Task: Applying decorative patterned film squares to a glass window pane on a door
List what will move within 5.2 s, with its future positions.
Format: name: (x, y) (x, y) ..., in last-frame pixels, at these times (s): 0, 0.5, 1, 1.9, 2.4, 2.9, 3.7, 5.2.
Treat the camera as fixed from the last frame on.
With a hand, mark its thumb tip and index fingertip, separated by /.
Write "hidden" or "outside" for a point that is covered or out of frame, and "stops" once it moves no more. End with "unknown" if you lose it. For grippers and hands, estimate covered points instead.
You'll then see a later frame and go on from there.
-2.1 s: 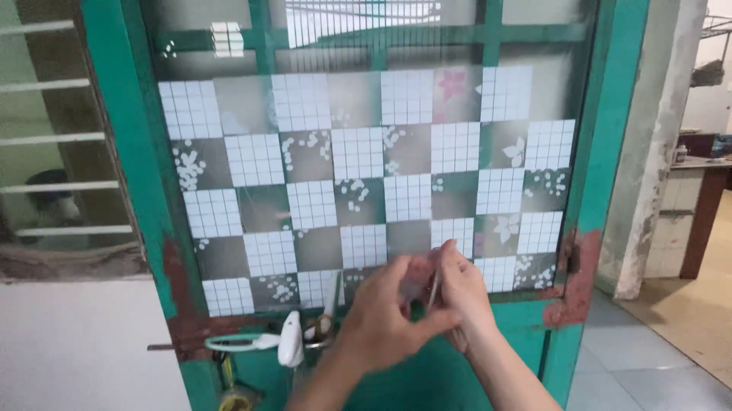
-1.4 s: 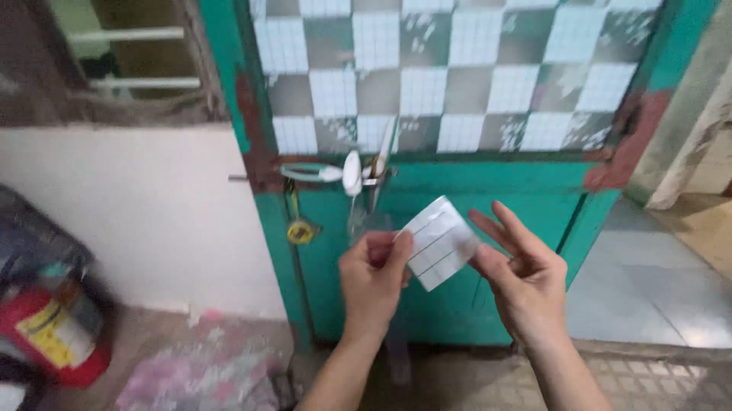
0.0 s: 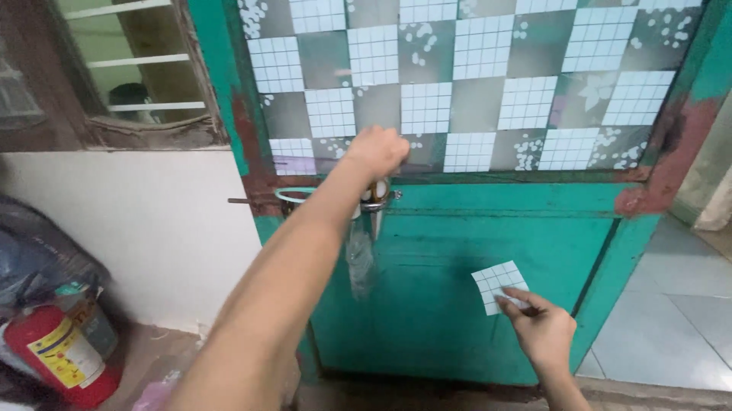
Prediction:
white grid-patterned square sheet: (501, 287) (487, 285) (501, 286) (485, 287) (460, 312) stops
frosted floral film square: hidden hidden hidden (384, 175) (462, 309) (467, 307) (459, 309) (468, 320)
translucent pink ruler: (349, 169) (341, 156) (340, 84) (344, 138) (410, 296) (398, 306) (396, 314) (391, 323)
left hand: (390, 160)/(388, 164) (359, 144)/(362, 150) (353, 84)/(365, 91) (371, 153)/(363, 163) (440, 293)/(430, 311) (434, 312)/(432, 310) (435, 312)/(431, 312) (425, 309)/(423, 285)
right hand: (501, 300)/(508, 293) (488, 297)/(493, 293) (506, 299)/(509, 295) (490, 297)/(493, 292) (462, 321)/(463, 308) (477, 313)/(510, 272) (472, 322)/(483, 298) (472, 324)/(504, 279)

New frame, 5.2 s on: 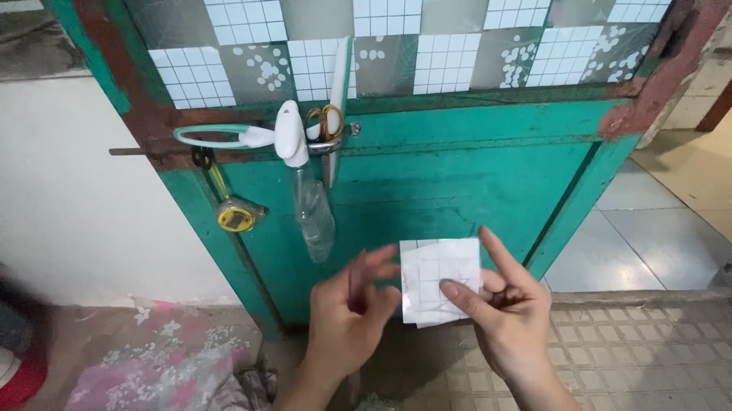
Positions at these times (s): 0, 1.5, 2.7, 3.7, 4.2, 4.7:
white grid-patterned square sheet: (439, 281) (425, 283) (423, 284) (413, 277) (449, 274) (489, 271)
frosted floral film square: (446, 283) (429, 282) (424, 283) (415, 277) (397, 276) (377, 274)
translucent pink ruler: (356, 306) (357, 293) (362, 290) hidden hidden (328, 297)
left hand: (398, 286)/(392, 250) (394, 275)/(394, 290) (392, 275)/(389, 293) (382, 281)/(384, 280) unknown
right hand: (453, 290)/(485, 230) (434, 302)/(444, 283) (438, 298)/(434, 247) (444, 279)/(426, 266) unknown

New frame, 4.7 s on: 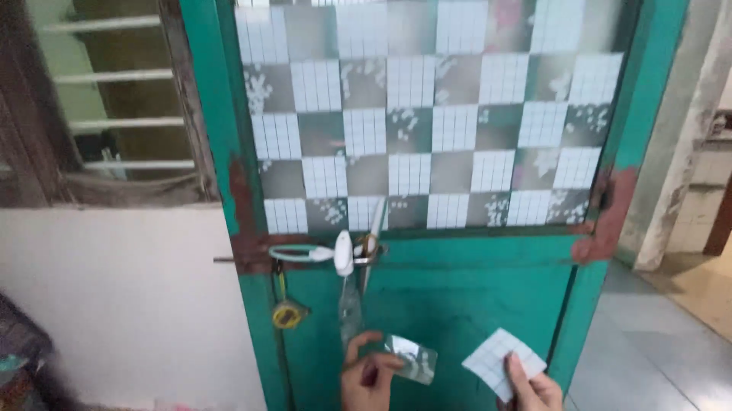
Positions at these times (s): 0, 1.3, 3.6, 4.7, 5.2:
white grid-patterned square sheet: (504, 363) (471, 404) hidden hidden (557, 392)
frosted floral film square: (409, 358) (443, 383) hidden hidden (530, 370)
translucent pink ruler: (368, 377) (395, 384) hidden hidden (538, 346)
left hand: (386, 352)/(400, 364) (428, 380)/(428, 377) outside outside unknown
right hand: (510, 354)/(497, 361) (459, 384)/(454, 386) unknown

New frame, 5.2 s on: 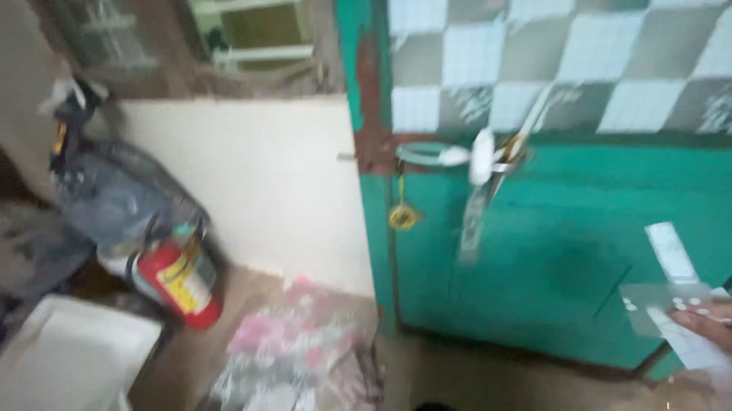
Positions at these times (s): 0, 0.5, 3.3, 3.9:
white grid-patterned square sheet: (698, 337) outside hidden outside
frosted floral film square: (663, 308) outside hidden outside
translucent pink ruler: (684, 285) outside hidden outside
right hand: (674, 314)/(672, 310) outside (712, 259)/outside outside

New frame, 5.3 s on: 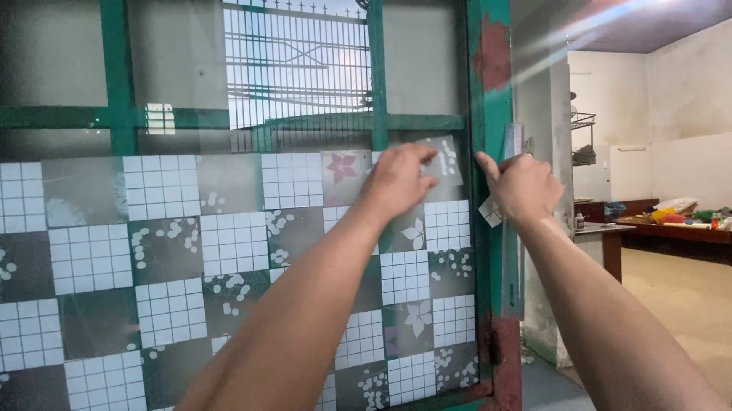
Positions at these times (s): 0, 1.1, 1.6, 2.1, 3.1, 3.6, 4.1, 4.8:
white grid-patterned square sheet: (493, 210) (508, 224) (508, 205) (498, 218) (496, 223) (484, 210) (487, 202) (501, 200)
frosted floral film square: (439, 162) (458, 174) (464, 169) (461, 174) (462, 176) (468, 167) (462, 176) (462, 168)
translucent pink ruler: (512, 223) (520, 225) (526, 221) (510, 222) (508, 224) (496, 221) (497, 212) (578, 195)
clear spray bottle with white trigger: outside outside outside outside outside outside outside (343, 405)
left hand: (433, 185)/(435, 158) (449, 161)/(445, 159) (456, 193)/(451, 188) (460, 221)/(444, 197) outside unknown
right hand: (478, 154)/(499, 183) (477, 181)/(502, 198) (485, 167)/(505, 194) (474, 177)/(495, 194) (459, 184)/(484, 177) (463, 170)/(490, 161) (465, 169)/(486, 142) (470, 169)/(489, 169)

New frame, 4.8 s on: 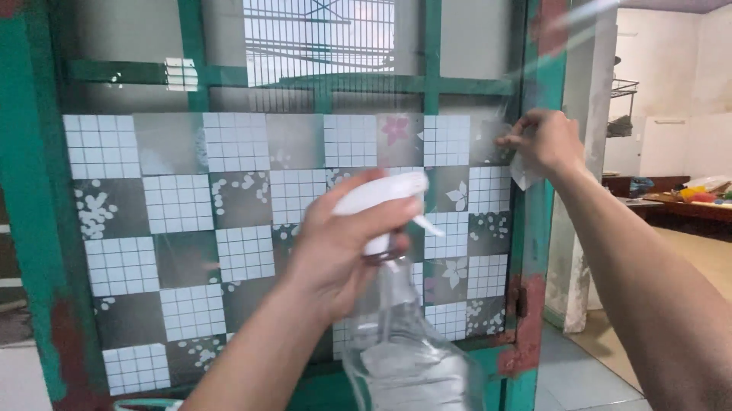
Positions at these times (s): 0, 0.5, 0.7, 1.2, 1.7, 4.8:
white grid-patterned square sheet: (525, 170) (639, 144) (669, 142) (659, 136) (619, 145) (510, 170)
frosted floral film square: (492, 139) (591, 108) (623, 103) (609, 101) (567, 111) (479, 136)
translucent pink ruler: (598, 168) (671, 156) (706, 155) (705, 148) (654, 147) (532, 181)
clear spray bottle with white trigger: (395, 320) (422, 265) (433, 270) (427, 283) (403, 281) hidden
left hand: (411, 205)/(388, 178) (467, 171)/(443, 149) (470, 170)/(453, 146) (461, 179)/(443, 150) (441, 178)/(420, 150) (268, 391)/(270, 391)
right hand: (499, 140)/(517, 141) (597, 112)/(618, 108) (644, 105)/(667, 99) (623, 101)/(644, 99) (578, 115)/(594, 111) (497, 132)/(515, 105)

